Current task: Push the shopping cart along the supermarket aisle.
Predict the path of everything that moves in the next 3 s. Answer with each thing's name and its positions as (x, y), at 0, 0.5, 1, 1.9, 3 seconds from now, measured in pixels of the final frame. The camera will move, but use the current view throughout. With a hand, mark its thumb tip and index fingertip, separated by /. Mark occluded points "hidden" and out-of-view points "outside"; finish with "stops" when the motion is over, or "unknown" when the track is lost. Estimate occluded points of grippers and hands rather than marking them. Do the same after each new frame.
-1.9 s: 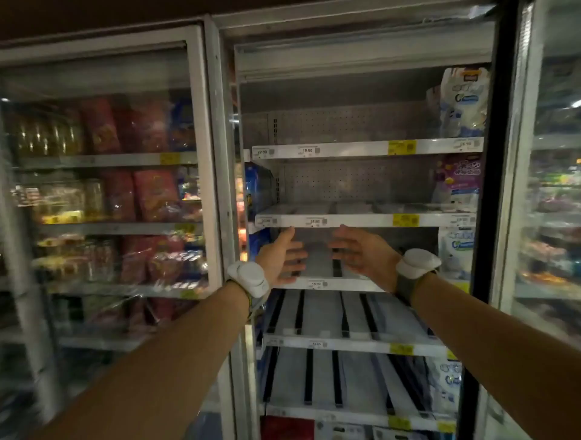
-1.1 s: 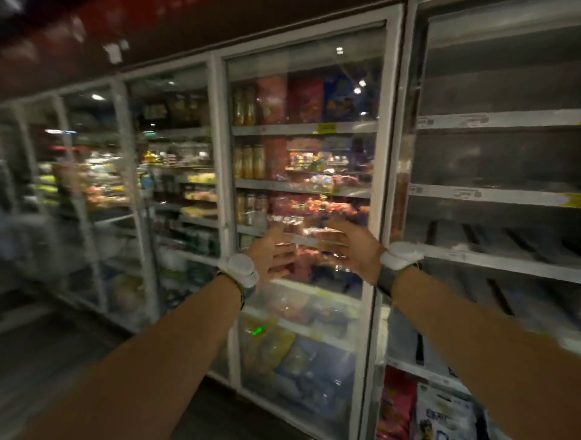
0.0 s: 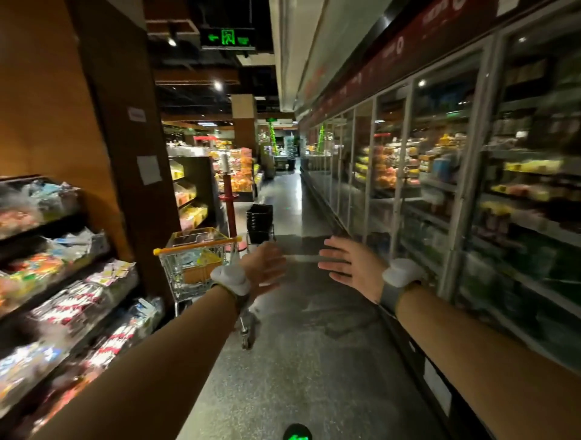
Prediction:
left hand: (278, 244)/(288, 253) (237, 229)/(245, 238) (212, 219)/(217, 225) (212, 206)/(214, 211) (207, 225)/(202, 227)
right hand: (333, 240)/(325, 244) (279, 224)/(274, 230) (237, 215)/(235, 220) (226, 200)/(224, 204) (218, 218)/(218, 222)

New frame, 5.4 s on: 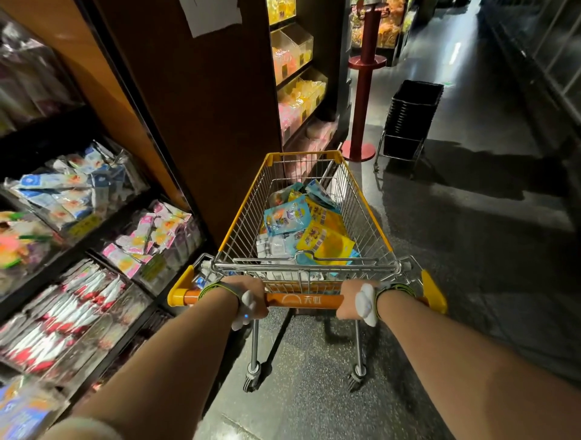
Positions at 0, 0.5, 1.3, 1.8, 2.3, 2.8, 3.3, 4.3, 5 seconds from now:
shopping cart with orange handle: (306, 240) (309, 270) (302, 322) (296, 363) (294, 435) outside outside outside hidden
right hand: (339, 313)/(346, 300) (349, 358)/(358, 348) outside outside outside outside outside unknown

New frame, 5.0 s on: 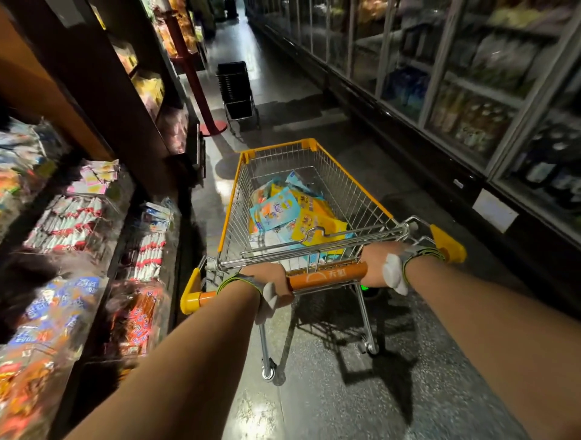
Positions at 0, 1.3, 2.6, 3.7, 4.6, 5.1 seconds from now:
shopping cart with orange handle: (300, 222) (425, 262) outside outside outside outside
left hand: (282, 295)/(275, 299) (433, 380)/(414, 377) outside outside outside outside
right hand: (368, 281)/(375, 276) (552, 389)/(565, 376) outside outside outside outside

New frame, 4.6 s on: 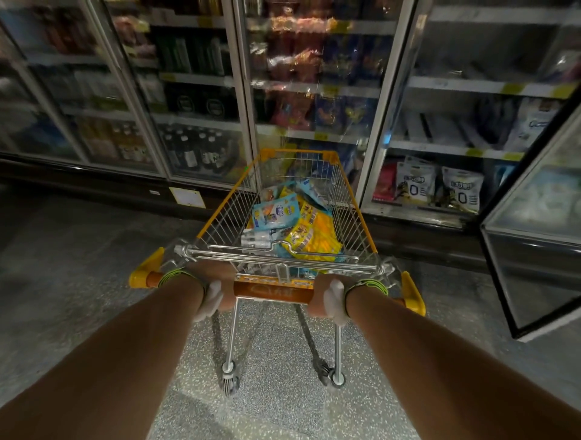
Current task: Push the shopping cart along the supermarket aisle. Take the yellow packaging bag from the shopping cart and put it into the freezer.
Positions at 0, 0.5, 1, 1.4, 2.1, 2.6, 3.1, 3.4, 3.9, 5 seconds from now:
shopping cart with orange handle: (290, 231) (289, 227) (292, 222) (292, 218) (290, 217) (288, 225) stops
yellow cheese stick bags: (315, 236) (315, 236) (315, 236) (315, 236) (315, 236) (315, 236) (315, 236) (315, 236) (315, 236) (318, 204)
left hand: (225, 296)/(221, 299) (225, 283)/(217, 286) (230, 270)/(222, 275) (235, 265)/(230, 260) (235, 254)/(230, 250) (305, 228)/(301, 224) (331, 193)/(318, 195) (311, 189)/(306, 193) (295, 200)/(290, 203) (297, 234)/(294, 242)
right hand: (331, 309)/(333, 309) (318, 301)/(321, 300) (312, 287)/(316, 288) (308, 278)/(317, 282) (299, 280)/(311, 275) (328, 250)/(322, 251) (359, 189)/(350, 195) (341, 177)/(335, 182) (322, 177)/(321, 183) (300, 214)/(303, 212)

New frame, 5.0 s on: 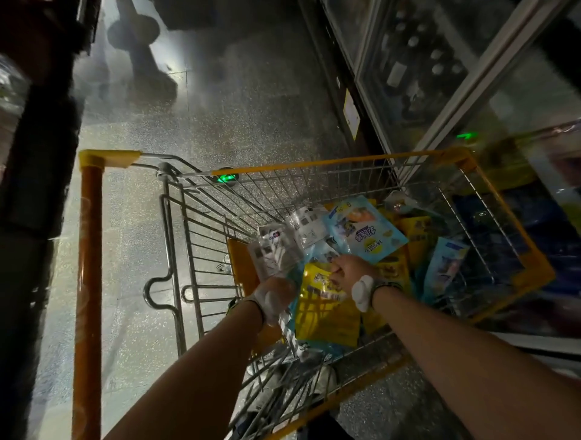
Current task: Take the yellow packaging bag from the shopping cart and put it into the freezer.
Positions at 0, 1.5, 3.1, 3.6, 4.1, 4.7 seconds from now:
yellow cheese stick bags: (327, 307) (307, 256) hidden (335, 272) (355, 273) (463, 262)
left hand: (286, 289)/(282, 288) (301, 245)/(296, 254) unknown
right hand: (333, 273)/(339, 277) (394, 266)/(395, 262) (357, 247)/(357, 241) (344, 273)/(345, 252) (385, 235)/(382, 238) (563, 230)/(555, 212)

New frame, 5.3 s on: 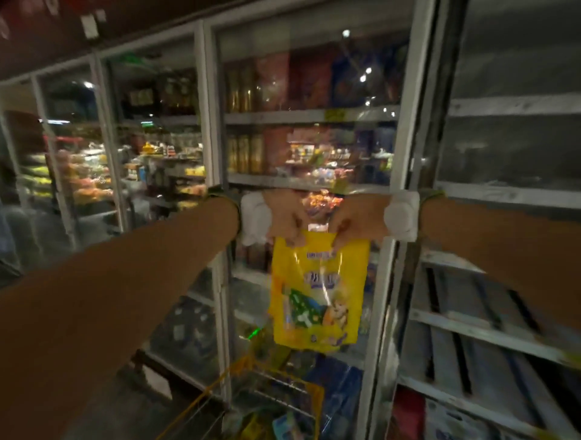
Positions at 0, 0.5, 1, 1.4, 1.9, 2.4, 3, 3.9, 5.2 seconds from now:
yellow cheese stick bags: (318, 290) (453, 248) (532, 222) (571, 204) outside outside outside outside outside
left hand: (302, 241)/(297, 239) (444, 186)/(436, 189) (539, 159)/(524, 163) outside/(566, 144) outside outside outside outside outside
right hand: (330, 247)/(331, 243) (469, 196)/(463, 191) (537, 155)/(534, 159) (578, 141)/(576, 147) outside outside outside outside outside

